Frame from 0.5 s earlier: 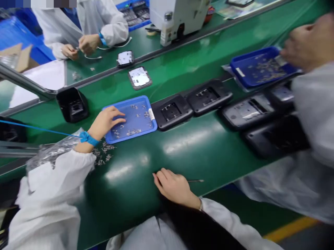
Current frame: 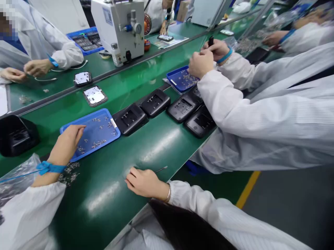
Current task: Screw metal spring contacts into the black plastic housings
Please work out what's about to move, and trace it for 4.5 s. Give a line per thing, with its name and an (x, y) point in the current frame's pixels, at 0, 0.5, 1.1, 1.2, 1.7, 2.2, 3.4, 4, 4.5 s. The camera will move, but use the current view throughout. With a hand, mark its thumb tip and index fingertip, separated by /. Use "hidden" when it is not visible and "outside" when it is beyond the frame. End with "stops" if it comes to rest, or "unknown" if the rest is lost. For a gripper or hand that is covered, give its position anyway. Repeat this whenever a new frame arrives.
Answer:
black plastic housing: (201, 122) (204, 118) (117, 199) (115, 201) (114, 204) (110, 206) (110, 214) (113, 208) (114, 208)
left hand: (85, 128)/(88, 126) (100, 190)/(104, 187) (104, 217)/(108, 214) (108, 223)/(112, 220) (118, 241)/(118, 240) (113, 242)/(114, 240) unknown
right hand: (126, 182)/(132, 181) (194, 128)/(201, 117) (121, 229)/(114, 206) (122, 226)/(115, 212) (128, 231)/(117, 226) (126, 227)/(113, 228) (117, 226)/(109, 228) (123, 218)/(116, 222) (117, 234)/(109, 224)

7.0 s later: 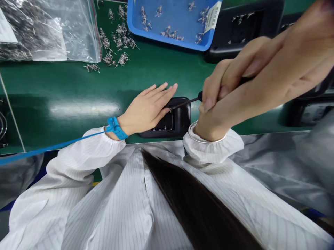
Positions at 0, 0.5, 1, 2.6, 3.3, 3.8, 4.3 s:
black plastic housing: (166, 118) (165, 120) (156, 121) outside stops
black plastic housing: (302, 76) (302, 76) (302, 76) (325, 64) (173, 119) (171, 118) (171, 109)
left hand: (170, 110)/(181, 88) (169, 110)/(178, 89) (159, 150)/(168, 129) (181, 71)/(176, 56) (149, 144)/(145, 131) (167, 157)/(158, 147) (174, 117)/(170, 118)

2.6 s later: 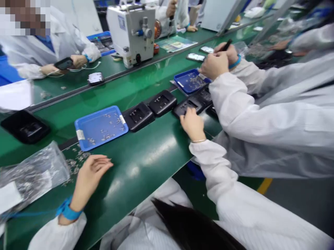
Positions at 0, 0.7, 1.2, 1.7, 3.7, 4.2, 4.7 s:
black plastic housing: (188, 108) (130, 189) (127, 191) (128, 181) hidden hidden (138, 179)
left hand: (113, 165)/(109, 159) (110, 226)/(116, 212) (121, 231)/(126, 221) (124, 190)/(123, 191) unknown
right hand: (185, 113)/(190, 112) (125, 221)/(112, 208) (128, 226)/(126, 222) (128, 207)/(124, 193) unknown

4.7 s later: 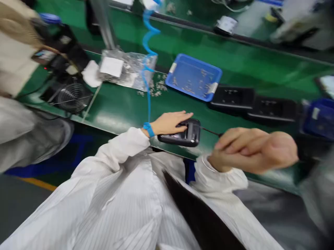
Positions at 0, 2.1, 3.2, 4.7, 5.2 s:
black plastic housing: (180, 132) (183, 128) (160, 19) hidden hidden
black-handled screwdriver: (222, 136) (204, 157) (186, 139) hidden hidden
left hand: (185, 128)/(193, 115) (186, 142)/(195, 122) (180, 26)/(173, 14) unknown
right hand: (251, 141)/(205, 127) (245, 151)/(237, 144) (169, 125)/(169, 132) unknown

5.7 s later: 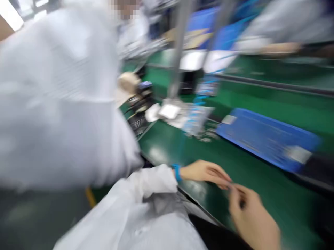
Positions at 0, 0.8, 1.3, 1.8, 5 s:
black plastic housing: hidden outside (240, 197) (237, 194) (221, 189)
left hand: (229, 184)/(226, 187) (272, 216)/(271, 217) (234, 188)/(231, 187) (231, 185)/(229, 184) (229, 185)/(245, 176)

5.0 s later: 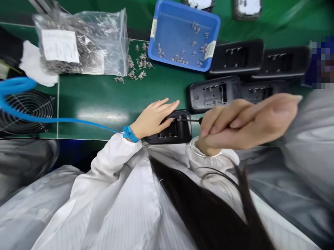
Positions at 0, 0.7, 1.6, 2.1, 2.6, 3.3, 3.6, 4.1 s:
black plastic housing: (168, 128) (169, 126) (168, 127) (170, 128) (173, 127) (182, 126) (167, 131) outside
black-handled screwdriver: hidden (199, 107) hidden hidden (217, 151) (210, 151) (196, 129) hidden
left hand: (172, 119)/(179, 103) (171, 118)/(180, 103) (172, 120)/(181, 104) (171, 120)/(179, 105) (172, 119)/(177, 104) (177, 129)/(179, 99) (156, 147)/(179, 139) outside

